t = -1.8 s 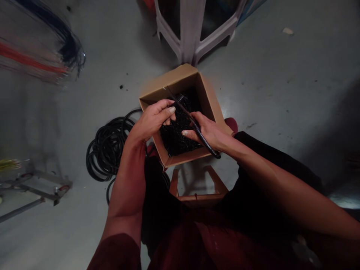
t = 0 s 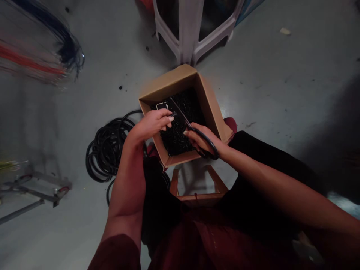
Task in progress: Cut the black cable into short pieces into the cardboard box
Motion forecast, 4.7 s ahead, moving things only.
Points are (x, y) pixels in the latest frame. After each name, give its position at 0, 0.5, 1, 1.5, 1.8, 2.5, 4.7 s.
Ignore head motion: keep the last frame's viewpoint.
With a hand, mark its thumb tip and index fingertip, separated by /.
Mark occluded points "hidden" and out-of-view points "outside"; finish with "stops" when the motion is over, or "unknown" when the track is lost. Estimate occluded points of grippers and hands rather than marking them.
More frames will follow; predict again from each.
large black-handled scissors: (191, 128) (194, 117) (194, 118) (190, 122) (191, 121) (192, 122) hidden
long black cable: (173, 114) (170, 106) (172, 102) (171, 102) (172, 104) (171, 109) (150, 244)
left hand: (173, 119)/(175, 119) (173, 116)/(175, 107) (174, 107)/(176, 102) (174, 107)/(176, 106) (175, 110)/(176, 112) (176, 115)/(176, 110) (155, 268)/(153, 237)
right hand: (185, 132)/(188, 134) (186, 124)/(188, 124) (185, 126)/(187, 121) (183, 132)/(186, 124) (184, 134)/(187, 122) (184, 127)/(189, 133) unknown

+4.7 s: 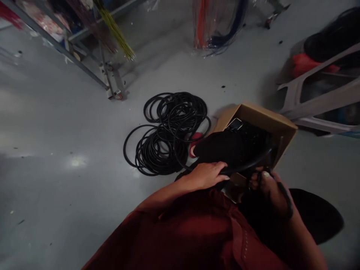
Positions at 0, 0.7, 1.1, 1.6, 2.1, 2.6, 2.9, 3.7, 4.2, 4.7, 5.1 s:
large black-handled scissors: hidden (324, 220) (307, 211) (285, 182) (300, 187) (291, 184) (284, 184) (263, 186) (261, 186) (258, 187) (254, 183)
long black cable: (233, 169) (254, 205) (247, 206) (258, 186) (264, 182) (258, 179) (259, 177) (263, 167) (260, 173) (256, 173) (254, 172)
left hand: (230, 181)/(227, 169) (243, 206)/(244, 200) (234, 203)/(241, 203) (266, 197)/(251, 183) (271, 190)/(257, 176) (259, 182)/(258, 179) (259, 175)/(258, 174) (262, 170)/(259, 165) (263, 176)/(258, 172) (257, 175)/(255, 171) (253, 173)/(253, 171)

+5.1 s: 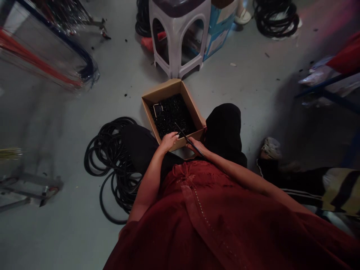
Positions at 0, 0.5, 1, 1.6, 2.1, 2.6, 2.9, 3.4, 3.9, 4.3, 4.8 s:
large black-handled scissors: (187, 140) (188, 139) (193, 133) (194, 132) (197, 129) (188, 137) stops
long black cable: (179, 134) (180, 136) (181, 136) (185, 140) (179, 135) (174, 130) (175, 131) (176, 133) stops
left hand: (178, 136)/(180, 134) (179, 138)/(181, 136) (181, 140)/(181, 134) (185, 144)/(185, 139) (178, 140)/(179, 135) (174, 134)/(173, 130) (175, 134)/(174, 131) (176, 136)/(176, 132) stops
right hand: (188, 145)/(185, 142) (187, 144)/(186, 142) (188, 138)/(189, 137) (188, 138)/(189, 133) (190, 134)/(191, 131) (185, 143)/(184, 140) (185, 145)/(184, 139) (185, 146)/(184, 139) (185, 146)/(184, 140) (186, 146)/(185, 141) (188, 145)/(185, 140)

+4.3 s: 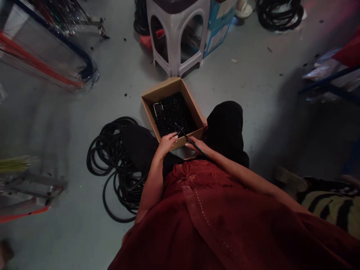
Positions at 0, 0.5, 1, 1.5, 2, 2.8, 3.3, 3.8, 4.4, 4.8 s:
large black-handled scissors: (187, 139) (186, 138) (186, 137) (187, 138) (193, 132) (193, 131) (197, 129) (189, 136) (187, 139) (187, 138)
long black cable: (178, 133) (177, 133) (177, 134) (176, 134) (178, 135) (184, 143) (186, 140) (171, 128) (173, 130) (176, 133)
left hand: (177, 137)/(177, 133) (177, 137)/(177, 133) (176, 136)/(178, 134) (176, 136)/(178, 137) (179, 139)/(181, 140) (183, 147)/(186, 145) (184, 144)/(186, 141) (170, 133)/(171, 129) (172, 134)/(174, 129) (175, 136)/(177, 132)
right hand: (186, 145)/(185, 140) (189, 145)/(186, 140) (190, 144)/(186, 140) (189, 144)/(187, 142) (188, 137)/(189, 136) (188, 139)/(189, 133) (190, 136)/(192, 131) (187, 140)/(186, 139) (184, 146)/(185, 139) (184, 146)/(186, 140)

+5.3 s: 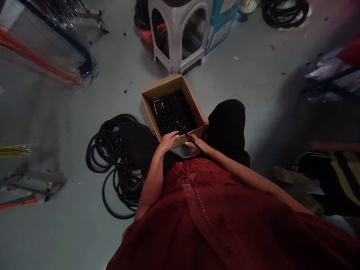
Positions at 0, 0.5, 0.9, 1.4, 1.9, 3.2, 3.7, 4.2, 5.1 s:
large black-handled scissors: (188, 137) (188, 136) (187, 136) (187, 136) (187, 135) (190, 133) (193, 131) (192, 132) (197, 129)
long black cable: (178, 133) (178, 133) (179, 133) (179, 133) (179, 133) (177, 132) (185, 137) (186, 141) (188, 142)
left hand: (178, 136)/(181, 133) (179, 136)/(181, 133) (179, 135)/(182, 136) (179, 135)/(181, 135) (179, 135)/(181, 135) (178, 134)/(179, 136) (183, 142)/(187, 139) (187, 145)/(188, 138) (185, 147)/(190, 143)
right hand: (185, 143)/(186, 138) (187, 142)/(185, 137) (188, 142)/(185, 137) (188, 142)/(185, 137) (188, 142)/(186, 138) (189, 139)/(189, 138) (188, 136)/(189, 135) (187, 139)/(189, 135) (191, 136)/(193, 132)

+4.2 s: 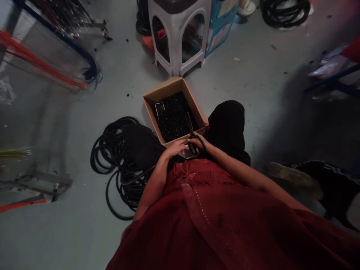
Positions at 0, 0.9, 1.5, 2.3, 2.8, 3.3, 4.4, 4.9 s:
large black-handled scissors: (192, 133) (197, 130) (198, 129) (193, 134) (193, 132) (189, 133) (184, 136) (186, 136)
long black cable: (186, 143) (188, 143) (180, 134) (186, 143) (186, 141) (182, 138) (174, 141) (174, 141)
left hand: (187, 146)/(188, 139) (186, 148)/(190, 144) (181, 138)/(181, 134) (191, 147)/(191, 139) (189, 146)/(189, 135) (183, 142)/(183, 133) (178, 144)/(176, 136) (179, 144)/(176, 137)
right hand: (188, 141)/(189, 136) (191, 137)/(193, 133) (191, 133)/(193, 132) (189, 137)/(189, 137) (188, 136)/(189, 136) (185, 134)/(186, 139) (181, 139)/(182, 142) (182, 139)/(183, 141)

